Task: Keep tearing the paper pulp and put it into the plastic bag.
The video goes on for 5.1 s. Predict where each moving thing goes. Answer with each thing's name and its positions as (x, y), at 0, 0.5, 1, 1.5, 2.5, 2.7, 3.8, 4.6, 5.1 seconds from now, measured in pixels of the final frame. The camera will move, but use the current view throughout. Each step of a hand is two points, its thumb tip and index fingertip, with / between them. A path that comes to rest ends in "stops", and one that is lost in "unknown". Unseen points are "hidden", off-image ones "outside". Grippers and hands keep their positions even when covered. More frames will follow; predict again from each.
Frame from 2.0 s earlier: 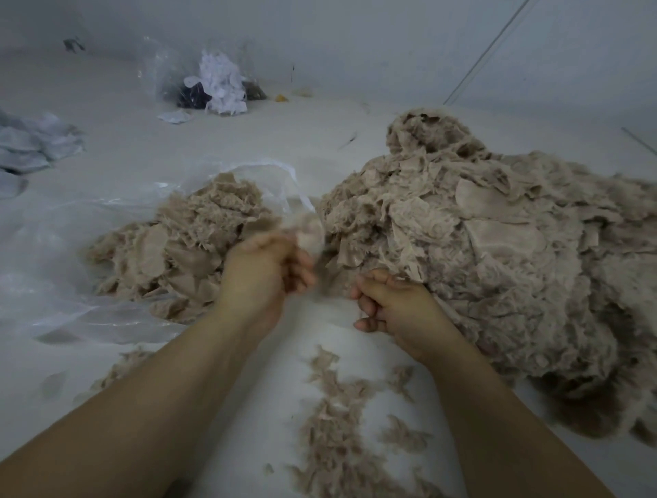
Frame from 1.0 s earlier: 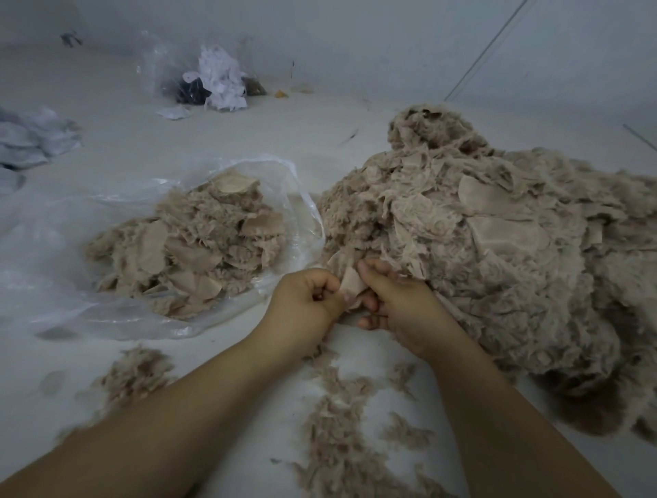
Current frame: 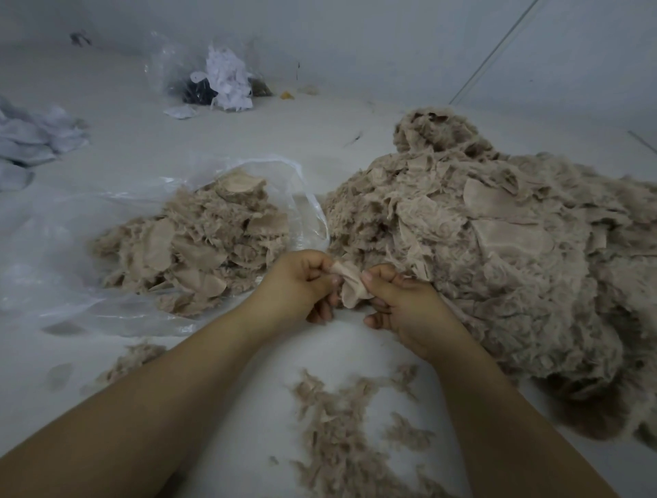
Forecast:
left hand: (334, 277)/(337, 283) (324, 255)/(336, 255) (328, 277)/(343, 275) (313, 272)/(332, 250) (356, 282)/(339, 296) (339, 282)/(344, 280) (363, 329)/(343, 349) (370, 300)/(342, 329) (358, 293)/(340, 319)
right hand: (361, 272)/(356, 286) (363, 267)/(354, 276) (362, 267)/(351, 278) (360, 274)/(346, 286) (358, 274)/(350, 287) (359, 269)/(351, 289) (351, 281)/(347, 286) (350, 289)/(352, 301) (347, 289)/(345, 302)

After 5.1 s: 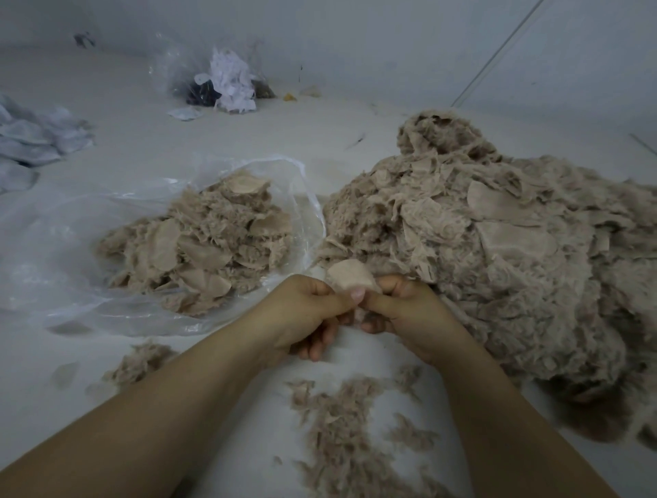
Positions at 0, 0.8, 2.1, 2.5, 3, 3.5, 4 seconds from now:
small smooth beige pulp piece: (351, 279) (164, 189) stops
ragged beige pulp piece: hidden hidden (348, 279) (356, 292) (357, 292) (354, 310) (357, 314)
left hand: (362, 294)/(343, 320) (343, 278)/(345, 281) (336, 255)/(338, 267) (342, 282)/(351, 279) (373, 311)/(362, 276) (319, 250)/(325, 265) (299, 242)/(307, 251)
right hand: (351, 290)/(348, 304) (355, 284)/(355, 287) (354, 280)/(353, 279) (360, 294)/(355, 291) (355, 287)/(355, 287) (360, 307)/(354, 297) (365, 313)/(362, 311)

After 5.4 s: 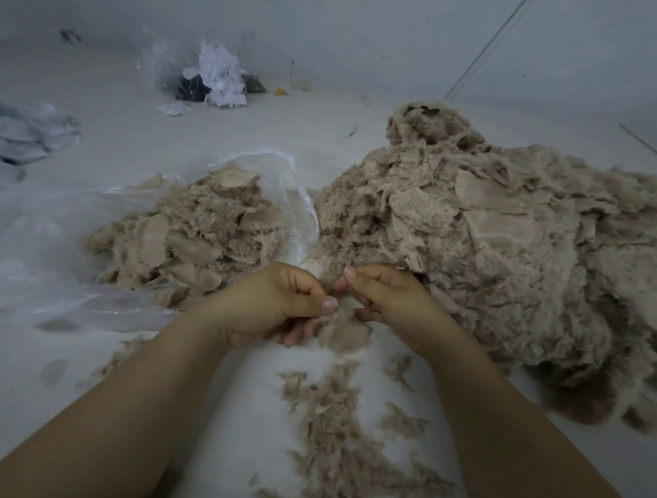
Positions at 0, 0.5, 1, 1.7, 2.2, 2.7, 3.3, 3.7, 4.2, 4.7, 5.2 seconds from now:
ragged beige pulp piece: (344, 329) (349, 299) (353, 305) (348, 303) (343, 303) (347, 294) (345, 300) (349, 296) (336, 286) (353, 297) (350, 291)
left hand: (338, 305)/(322, 320) (321, 264)/(318, 281) (360, 328)/(331, 336) (352, 272)/(337, 291) (325, 271)/(323, 295) (350, 276)/(321, 308) (337, 295)/(325, 299) (351, 303)/(324, 323) (308, 262)/(299, 285) (332, 266)/(328, 291) (342, 280)/(329, 303)
right hand: (344, 271)/(333, 288) (343, 281)/(347, 293) (349, 277)/(352, 294) (344, 274)/(342, 294) (346, 279)/(344, 291) (357, 276)/(355, 283) (344, 278)/(341, 287) (345, 271)/(338, 283) (348, 272)/(343, 282) (344, 281)/(348, 282) (344, 278)/(353, 278)

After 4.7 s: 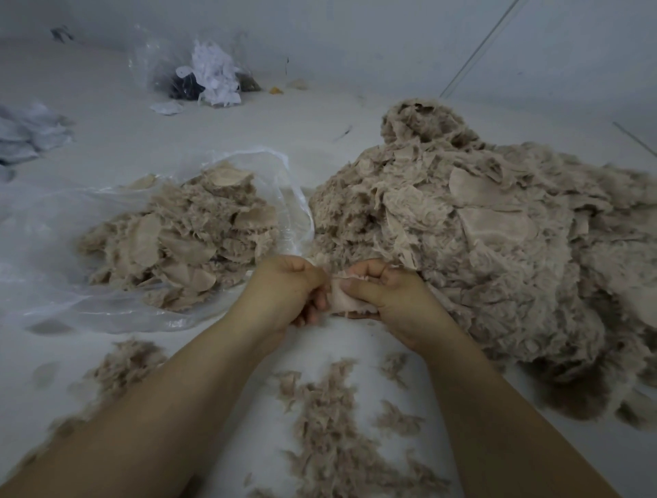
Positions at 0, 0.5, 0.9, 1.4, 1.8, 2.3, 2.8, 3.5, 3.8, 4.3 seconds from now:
ragged beige pulp piece: (348, 296) (345, 290) (337, 273) (335, 280) hidden hidden hidden hidden hidden hidden
thin beige pulp flake: hidden hidden hidden hidden hidden (334, 281) (335, 283) (331, 285) (329, 276) (267, 221)
left hand: (327, 265)/(323, 291) (337, 279)/(324, 302) (360, 296)/(339, 324) (351, 309)/(331, 325) (276, 217)/(272, 197) (333, 277)/(324, 285) (321, 275)/(321, 280) (321, 258)/(328, 285) (314, 250)/(321, 275) (269, 213)/(273, 223)
right hand: (339, 280)/(343, 281) (339, 277)/(347, 277) (340, 271)/(350, 280) (339, 275)/(353, 284) (351, 258)/(340, 278) (347, 264)/(343, 274) (339, 284)/(344, 277) (338, 274)/(340, 287) (340, 271)/(342, 285) (343, 285)/(339, 285)

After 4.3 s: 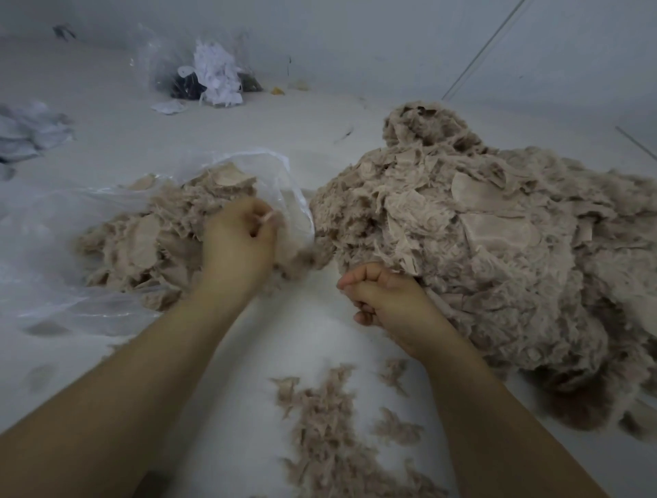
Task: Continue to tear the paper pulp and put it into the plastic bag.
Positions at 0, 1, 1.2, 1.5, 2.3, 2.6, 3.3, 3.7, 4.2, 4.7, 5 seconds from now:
clear plastic bag of pulp: (145, 243) (176, 264) (169, 259) (162, 247) (145, 248) (136, 237) (148, 244) stops
frayed beige pulp piece: hidden hidden hidden hidden hidden hidden (331, 251) (341, 282) (334, 298) (338, 292) (335, 270)
left hand: (269, 215)/(273, 225) (324, 282)/(323, 289) (274, 244)/(289, 233) (281, 263)/(286, 251) (277, 269)/(275, 254) (245, 232)/(248, 224) (326, 259)/(321, 273) (337, 293)/(325, 307) (337, 277)/(339, 281) (349, 292)/(346, 293) (326, 262)/(329, 270)
right hand: (343, 289)/(338, 289) (330, 277)/(341, 290) (337, 279)/(357, 294) (338, 276)/(356, 291) (343, 268)/(346, 285) (344, 271)/(342, 285) (343, 270)/(342, 284) (344, 271)/(343, 280) (337, 255)/(337, 283) (340, 267)/(349, 284) (346, 270)/(365, 284)

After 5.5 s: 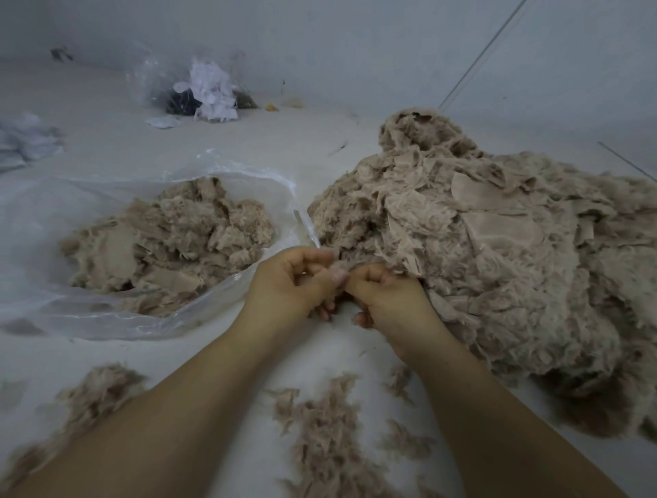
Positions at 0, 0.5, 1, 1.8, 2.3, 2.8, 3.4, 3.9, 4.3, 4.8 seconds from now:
frayed beige pulp piece: (335, 272) (321, 274) (329, 280) (334, 286) (338, 295) (344, 287) (283, 202) (208, 246) (208, 246) hidden
crumpled beige pulp piece: hidden hidden hidden hidden hidden hidden hidden (329, 267) (343, 302) (328, 278)
left hand: (340, 274)/(335, 264) (334, 269)/(326, 266) (311, 252)/(320, 280) (316, 266)/(310, 292) (333, 335)/(322, 343) (336, 323)/(327, 335) (297, 235)/(297, 236) (321, 278)/(314, 287) (332, 275)/(333, 292) (281, 236)/(288, 241)
right hand: (333, 268)/(338, 286) (340, 265)/(340, 284) (337, 277)/(340, 283) (344, 276)/(353, 286) (349, 276)/(359, 289) (349, 273)/(353, 285) (348, 254)/(340, 287) (346, 265)/(341, 281) (346, 271)/(345, 283) (352, 274)/(346, 287)

